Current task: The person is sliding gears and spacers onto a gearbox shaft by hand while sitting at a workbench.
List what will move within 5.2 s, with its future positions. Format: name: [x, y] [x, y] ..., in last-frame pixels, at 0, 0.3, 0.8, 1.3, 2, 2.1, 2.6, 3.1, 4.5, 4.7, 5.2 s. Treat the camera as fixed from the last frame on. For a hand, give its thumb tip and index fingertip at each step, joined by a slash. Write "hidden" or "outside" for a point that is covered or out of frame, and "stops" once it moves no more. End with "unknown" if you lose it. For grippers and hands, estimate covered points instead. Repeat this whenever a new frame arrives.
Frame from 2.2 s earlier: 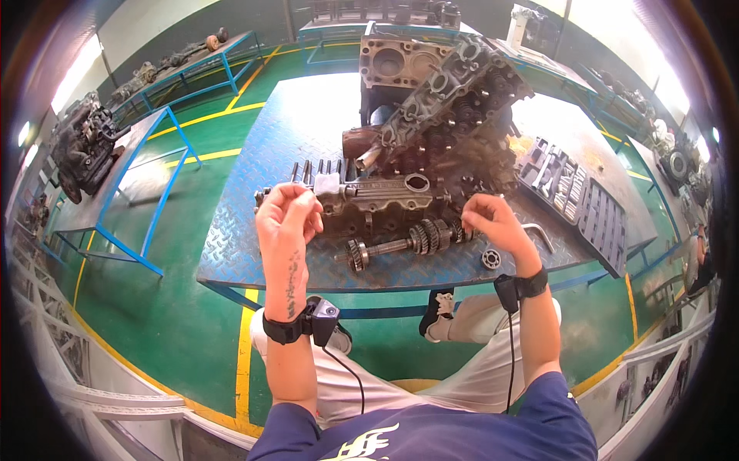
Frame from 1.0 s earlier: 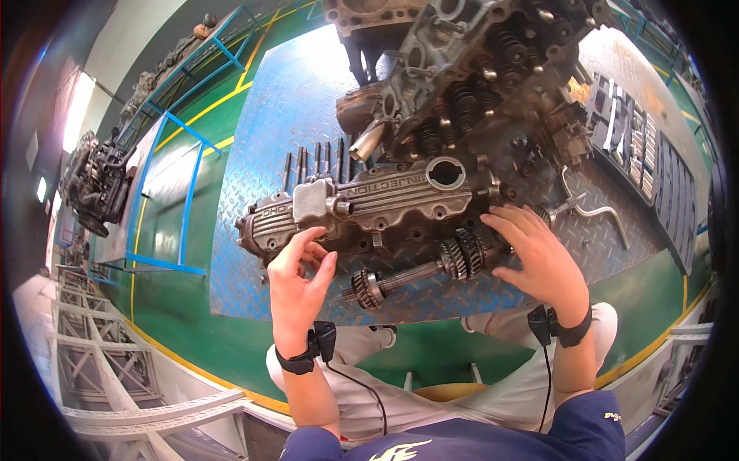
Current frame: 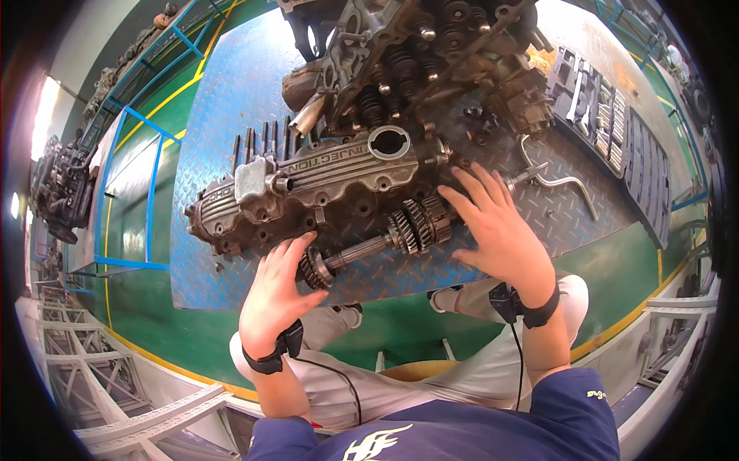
left hand: [321, 294]/[311, 232] [318, 294]/[308, 236] [321, 291]/[305, 238] [339, 279]/[331, 237] [350, 260]/[347, 250] [349, 261]/[348, 253] [347, 266]/[350, 261] [350, 266]/[351, 263] [418, 250]/[416, 194] [418, 249]/[416, 197] [415, 248]/[411, 203]
right hand: [460, 246]/[445, 184] [429, 258]/[409, 196] [413, 255]/[397, 206] [412, 249]/[400, 206] [413, 249]/[396, 208] [414, 246]/[397, 207] [419, 241]/[399, 206] [430, 250]/[409, 200] [457, 240]/[438, 190] [451, 240]/[436, 189] [439, 240]/[430, 190]

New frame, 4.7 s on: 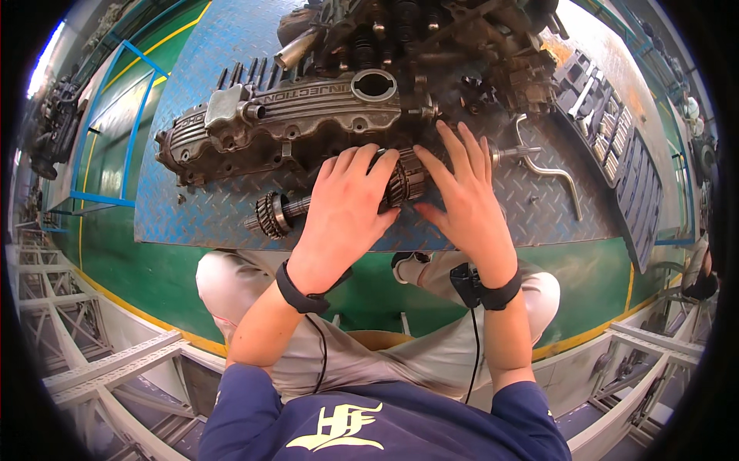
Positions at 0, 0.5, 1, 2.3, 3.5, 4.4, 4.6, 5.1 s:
small helical steel gear: [273, 214] [273, 214] [273, 214] [273, 215] [270, 207] [267, 184] stops
left hand: [387, 206]/[395, 149] [384, 204]/[388, 154] [378, 206]/[385, 155] [379, 209]/[377, 146] [381, 213]/[391, 153] [380, 214]/[392, 156] [378, 213]/[390, 155] [359, 207]/[366, 149]
right hand: [425, 205]/[418, 145] [412, 201]/[411, 145] [409, 199]/[411, 147] [416, 197]/[415, 151] [420, 200]/[409, 144] [412, 208]/[407, 160] [411, 210]/[403, 160] [418, 212]/[409, 155]

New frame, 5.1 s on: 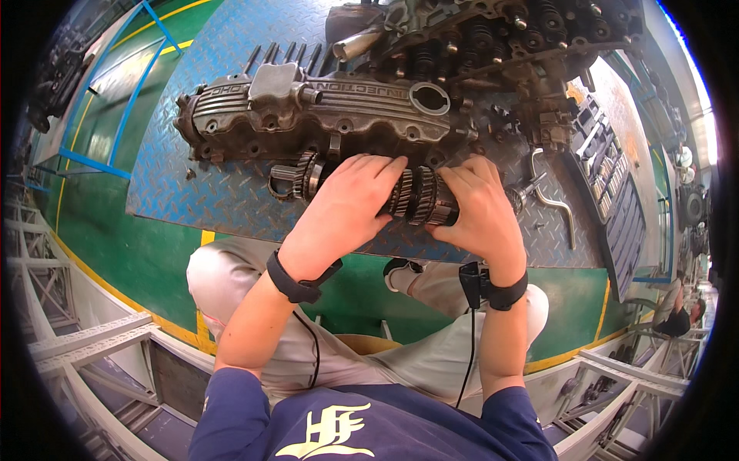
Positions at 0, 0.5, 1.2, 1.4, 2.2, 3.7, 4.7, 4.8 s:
left hand: [386, 212]/[407, 157] [389, 215]/[406, 170] [386, 213]/[404, 166] [387, 214]/[403, 165] [390, 217]/[407, 163] [292, 197]/[300, 149] [310, 201]/[322, 143] [310, 200]/[322, 143]
right hand: [440, 224]/[441, 169] [438, 223]/[437, 171] [436, 223]/[439, 170] [433, 221]/[440, 167] [511, 220]/[533, 168] [493, 246]/[518, 228] stops

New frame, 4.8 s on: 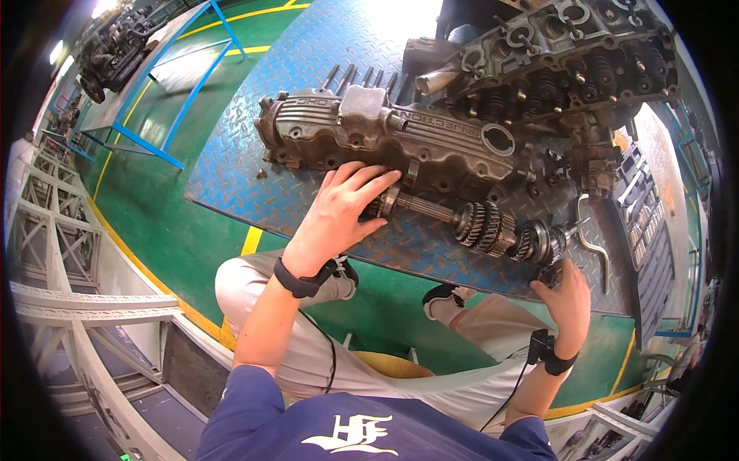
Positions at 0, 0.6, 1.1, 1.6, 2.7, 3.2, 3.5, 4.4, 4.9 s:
steel gearbox shaft with gear cluster: [469, 222] [471, 224] [473, 224] [471, 224] [453, 226] [442, 227] stops
small helical steel gear: [382, 201] [379, 200] [377, 201] [375, 203] [337, 202] [301, 197] [301, 197] [317, 208] [337, 220]
thin metal synchronizer ring: hidden hidden hidden hidden hidden [326, 193] [334, 200] [343, 225] [360, 213]
left hand: [377, 218]/[398, 167] [372, 217]/[393, 172] [371, 215]/[388, 172] [370, 216]/[389, 176] [332, 215]/[335, 173] [306, 212]/[297, 167] [305, 212]/[296, 166] [323, 223]/[315, 175] [340, 239]/[335, 185]
right hand: [536, 284]/[560, 271] [536, 283]/[559, 270] [536, 283]/[559, 269] [536, 282]/[559, 268] [441, 303]/[445, 272] [347, 256]/[351, 212] [337, 234]/[350, 210] [356, 215]/[358, 215] [369, 208]/[374, 197]

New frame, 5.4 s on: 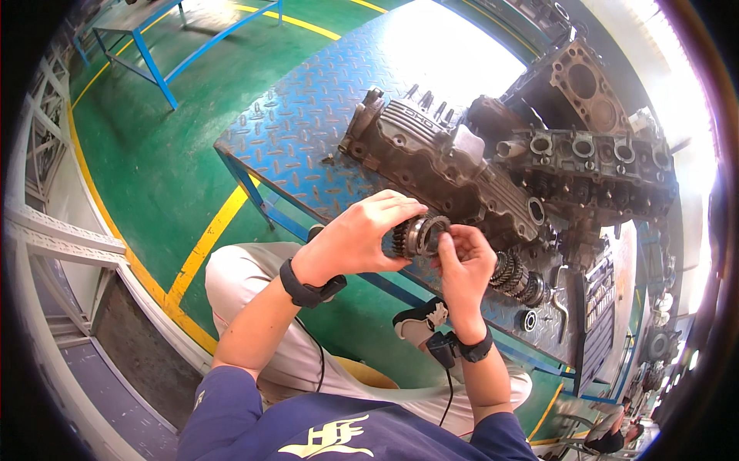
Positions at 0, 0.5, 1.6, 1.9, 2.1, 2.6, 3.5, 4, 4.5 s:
small helical steel gear: [412, 236] [413, 237] [415, 241] [424, 244] [423, 243] [424, 243] [404, 231] [400, 236] [398, 234]
thin metal synchronizer ring: [433, 235] [433, 236] [432, 240] [438, 242] hidden hidden [447, 244] [412, 235] hidden
left hand: [403, 254]/[425, 206] [410, 255]/[429, 204] [412, 260]/[432, 202] [415, 264]/[436, 208] [413, 263]/[432, 208] [417, 263]/[435, 206] [403, 248]/[414, 191] [395, 254]/[410, 187] [392, 252]/[413, 184]
right hand: [441, 231]/[443, 228] [427, 244]/[444, 239] [410, 256]/[431, 217] [426, 252]/[433, 224] [432, 246]/[434, 222] [439, 246]/[431, 223] [439, 257]/[463, 216] [393, 256]/[422, 212] [391, 249]/[413, 214]

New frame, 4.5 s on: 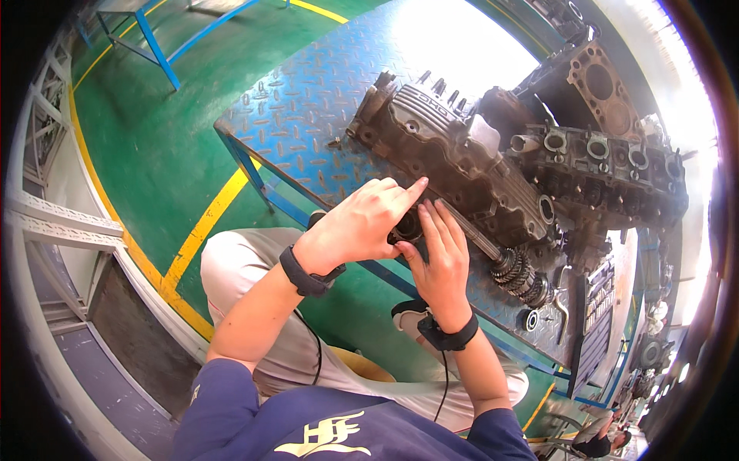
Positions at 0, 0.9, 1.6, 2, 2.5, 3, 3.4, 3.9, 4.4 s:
small helical steel gear: [405, 226] [398, 222] [400, 221] [399, 222] [398, 222] [400, 221] [399, 221] [399, 220] [392, 219]
left hand: [398, 244]/[425, 174] [391, 233]/[400, 196] [395, 233]/[405, 191] [397, 238]/[405, 198] [396, 237]/[404, 198] [399, 245]/[405, 198] [397, 242]/[406, 198] [394, 239]/[407, 195] [389, 234]/[396, 196]
right hand: [398, 241]/[422, 206] [407, 242]/[410, 221] [416, 252]/[422, 218] [417, 260]/[421, 217] [417, 261]/[423, 217] [418, 258]/[425, 215] [420, 257]/[422, 216] [418, 259]/[423, 218] [423, 272]/[430, 235]

